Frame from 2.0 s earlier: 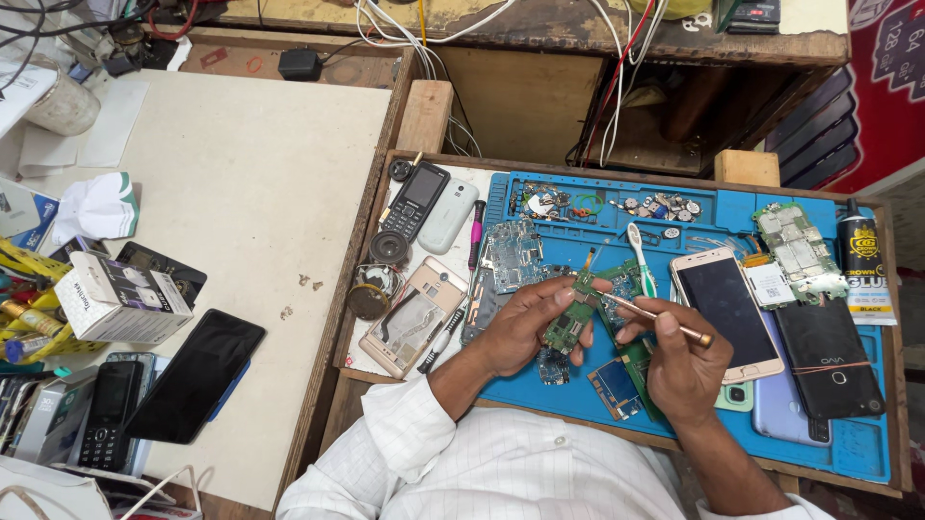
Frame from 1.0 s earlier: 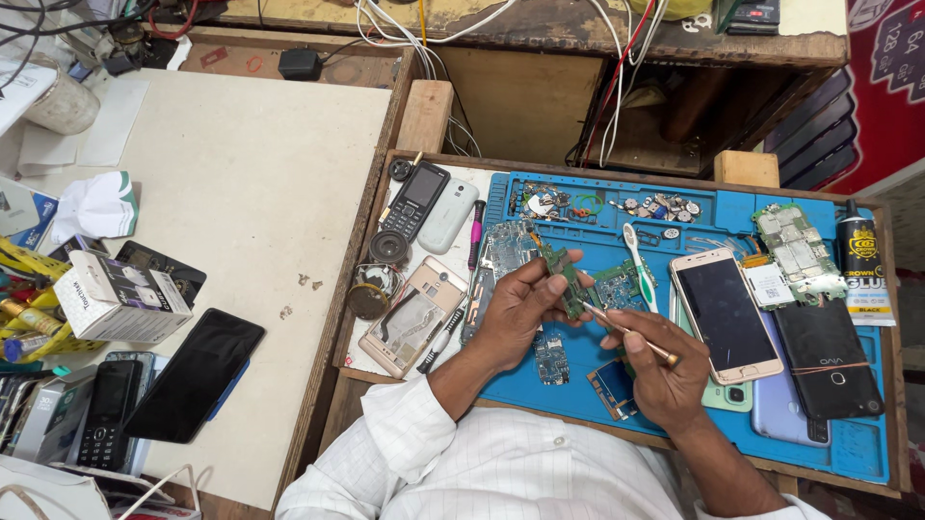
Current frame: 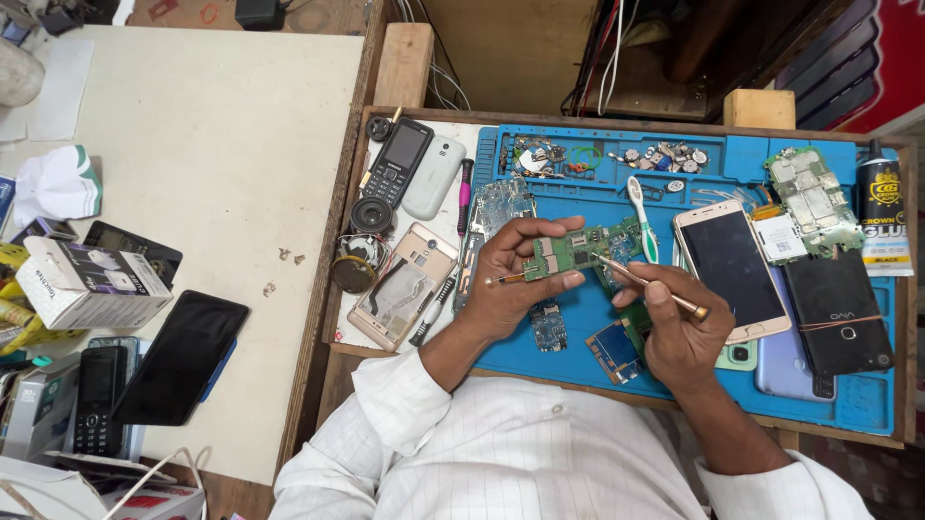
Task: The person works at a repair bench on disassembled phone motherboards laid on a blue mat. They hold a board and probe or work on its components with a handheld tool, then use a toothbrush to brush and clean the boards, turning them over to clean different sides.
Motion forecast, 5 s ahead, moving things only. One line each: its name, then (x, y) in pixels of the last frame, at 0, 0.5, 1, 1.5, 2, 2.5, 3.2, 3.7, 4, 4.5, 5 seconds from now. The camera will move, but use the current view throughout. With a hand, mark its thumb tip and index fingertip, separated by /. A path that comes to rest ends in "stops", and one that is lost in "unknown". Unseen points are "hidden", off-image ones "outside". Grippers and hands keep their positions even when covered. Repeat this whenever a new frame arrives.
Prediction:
small green phone motherboard: (567, 253) (558, 255) (559, 260) (533, 224) (512, 217) (481, 213) (467, 216) (465, 217) (474, 221) (496, 245) (521, 270)
white and green toothbrush: (645, 225) (645, 225) (645, 225) (645, 225) (645, 225) (601, 230) (551, 272) (541, 283) (569, 261) (584, 255) (553, 268)
thin copper-coloured screwdriver: (650, 286) (645, 287) (639, 294) (653, 278) (626, 217) (626, 247) (566, 280) (545, 274) (551, 279) (562, 287) hidden
left hand: (572, 281)/(559, 235) (569, 284)/(561, 236) (562, 280)/(573, 231) (533, 237)/(537, 196) (516, 230)/(514, 190) (487, 225)/(482, 189) (472, 228)/(467, 190) (465, 227)/(468, 192) (475, 232)/(474, 193) (495, 264)/(495, 214) (514, 285)/(525, 241)
right hand: (652, 286)/(634, 269) (644, 289)/(629, 270) (642, 292)/(621, 275) (634, 263)/(630, 247) (603, 251)/(610, 228) (598, 261)/(603, 235) (553, 304)/(550, 270) (543, 309)/(543, 279) (571, 288)/(572, 264) (582, 288)/(583, 250) (562, 304)/(552, 263)

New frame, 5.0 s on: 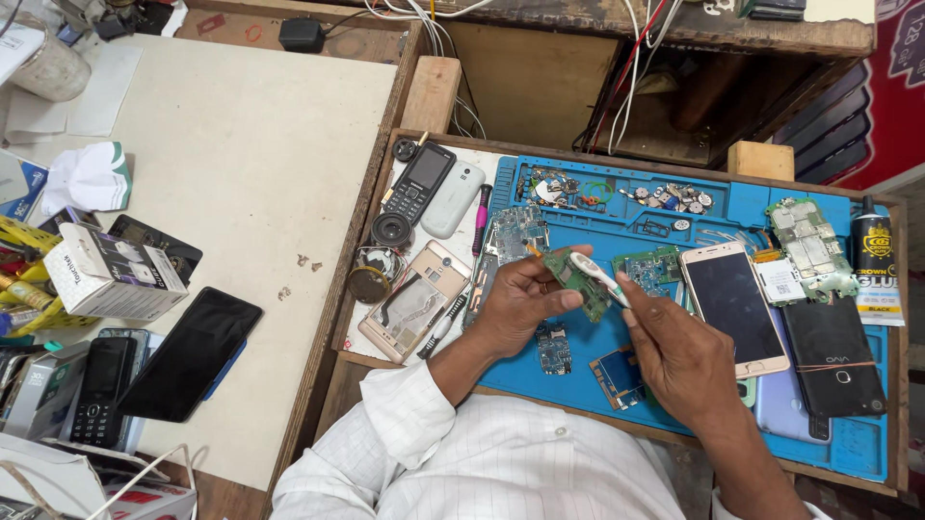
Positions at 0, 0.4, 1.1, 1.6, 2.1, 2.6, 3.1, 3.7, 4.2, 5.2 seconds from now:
small green phone motherboard: (581, 283) (560, 262) (577, 302) (569, 280) (564, 271) (554, 257) (559, 262) (563, 266) (551, 258) (535, 284)
white and green toothbrush: (610, 285) (602, 290) (609, 291) (609, 289) (617, 286) (609, 284) (612, 285) (621, 282) (620, 278) (562, 322)
left hand: (575, 297)/(585, 256) (545, 256)/(569, 230) (561, 279)/(600, 267) (559, 284)/(573, 240) (564, 290)/(556, 240) (562, 282)/(549, 241) (563, 287)/(549, 244) (564, 292)/(553, 248) (538, 264)/(543, 226) (520, 256)/(561, 260)
right hand: (626, 319)/(620, 276) (622, 320)/(612, 284) (628, 313)/(627, 280) (630, 314)/(625, 281) (636, 310)/(633, 276) (624, 314)/(623, 279) (623, 318)/(623, 282) (634, 310)/(635, 276) (630, 310)/(630, 276) (581, 347)/(572, 316)

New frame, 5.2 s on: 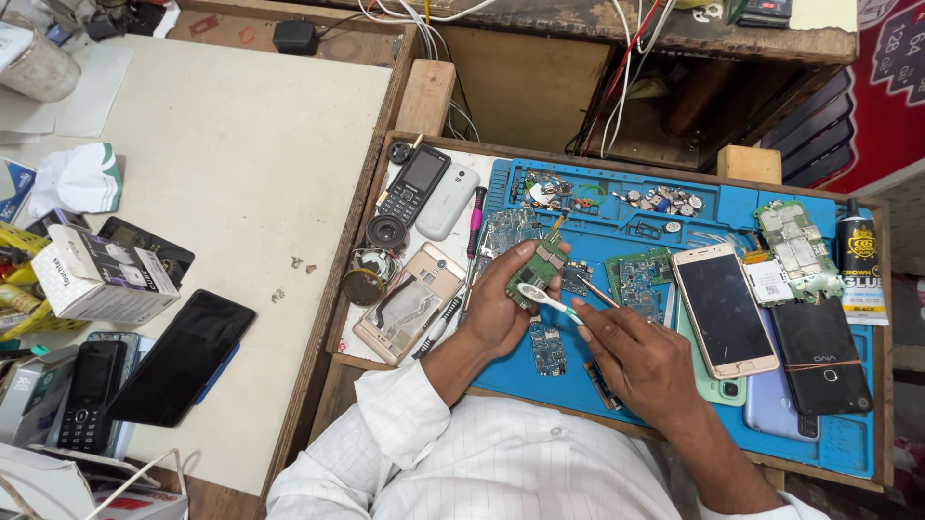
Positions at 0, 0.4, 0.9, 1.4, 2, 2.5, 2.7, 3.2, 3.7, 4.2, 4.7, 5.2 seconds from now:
small green phone motherboard: (538, 273) (541, 279) (535, 279) (537, 286) (534, 276) (531, 272) (538, 278) (531, 275) (531, 275) (553, 295) (537, 281) (544, 269)
white and green toothbrush: (565, 309) (570, 302) (559, 317) (555, 317) (575, 301) (564, 313) (562, 315) (570, 312) (570, 317) (562, 328) (573, 316) (596, 295)
left hand: (523, 245)/(563, 249) (526, 248)/(561, 255) (522, 250)/(556, 254) (522, 251)/(561, 266) (513, 245)/(553, 244) (509, 241)/(551, 240) (517, 246)/(560, 247) (511, 242)/(555, 244) (512, 242)/(556, 245) (535, 262)/(578, 273) (513, 257)/(552, 242) (546, 287)/(548, 245)
right hand: (584, 334)/(575, 303) (584, 327)/(580, 297) (581, 333)/(575, 307) (576, 342)/(569, 311) (591, 326)/(589, 295) (580, 342)/(575, 310) (579, 343)/(574, 309) (589, 339)/(584, 307) (591, 340)/(584, 311) (582, 351)/(574, 318) (590, 339)/(584, 307) (614, 322)/(611, 288)

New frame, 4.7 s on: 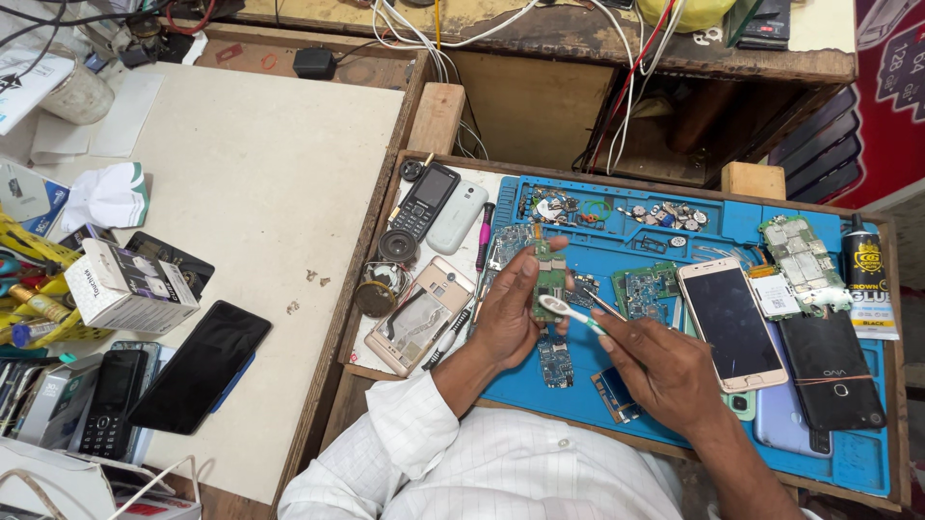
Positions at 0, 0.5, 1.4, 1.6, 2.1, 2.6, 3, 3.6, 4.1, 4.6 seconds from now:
small green phone motherboard: (549, 285) (556, 272) (560, 276) (558, 274) (568, 283) (580, 302) (567, 293) (557, 298) (563, 306) (577, 322)
white and green toothbrush: (585, 319) (608, 298) (610, 300) (605, 303) (606, 301) (614, 296) (599, 306) (603, 303) stops
left hand: (526, 261)/(564, 247) (559, 290)/(560, 249) (558, 292)/(561, 247) (559, 287)/(565, 245) (565, 291)/(576, 256) (573, 300)/(586, 259) (548, 277)/(584, 260) (536, 272)/(580, 261) (543, 279)/(589, 270) (564, 293)/(603, 281)
right hand: (603, 342)/(596, 310) (626, 325)/(623, 291) (625, 330)/(624, 293) (621, 331)/(619, 298) (623, 331)/(620, 297) (629, 325)/(627, 290) (614, 333)/(613, 301) (618, 329)/(616, 295) stops

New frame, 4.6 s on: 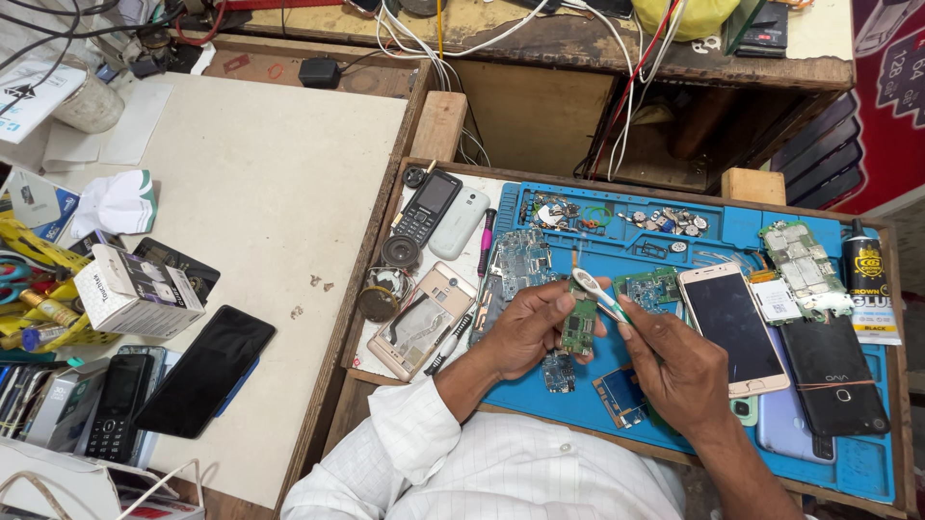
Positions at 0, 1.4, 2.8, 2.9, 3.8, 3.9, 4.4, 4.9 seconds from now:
small green phone motherboard: (578, 324) (562, 278) (551, 276) (551, 276) (562, 291) (559, 284) (562, 288) (551, 271)
white and green toothbrush: (610, 303) (603, 305) (594, 314) (599, 311) (606, 304) (604, 305) (606, 302) (606, 297)
left hand: (564, 294)/(604, 282) (562, 291)/(563, 253) (534, 269)/(561, 252) (538, 269)/(564, 251) (573, 316)/(556, 276) (568, 307)/(551, 270) (573, 313)/(557, 273) (557, 291)/(540, 255)
right hand: (623, 330)/(623, 296) (619, 333)/(618, 299) (613, 341)/(609, 309) (620, 333)/(616, 303) stops

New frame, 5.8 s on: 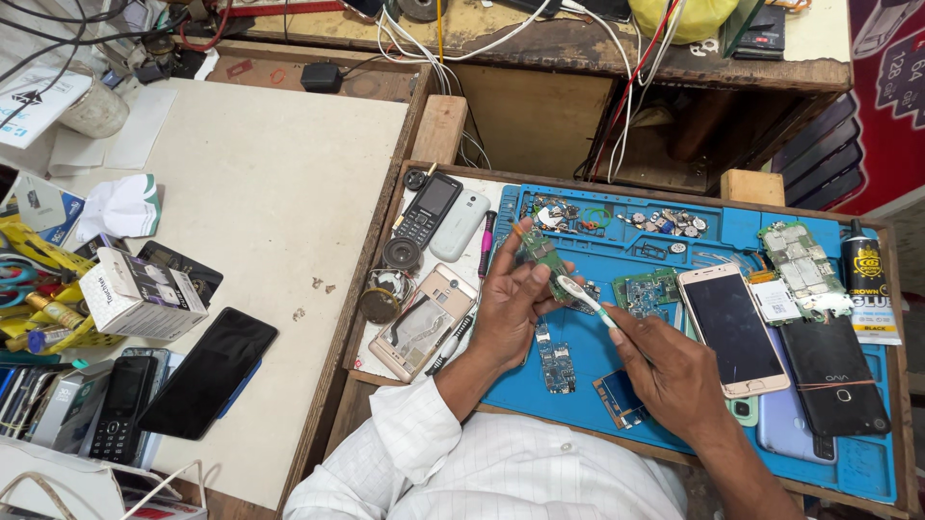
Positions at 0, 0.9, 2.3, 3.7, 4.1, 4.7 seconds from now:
small green phone motherboard: (548, 261) (576, 309) (574, 290) (567, 287) (582, 302) (588, 304)
white and green toothbrush: (596, 308) (612, 299) (606, 301) (654, 285) (666, 274) (632, 294)
left hand: (541, 269)/(535, 228) (556, 288)/(589, 270) (572, 304)/(571, 262) (562, 305)/(560, 261) (577, 323)/(580, 278) (572, 304)/(584, 277)
right hand: (615, 335)/(611, 303) (625, 330)/(623, 295) (622, 332)/(619, 299) (654, 318)/(659, 279) (623, 336)/(642, 289) (604, 340)/(615, 323)

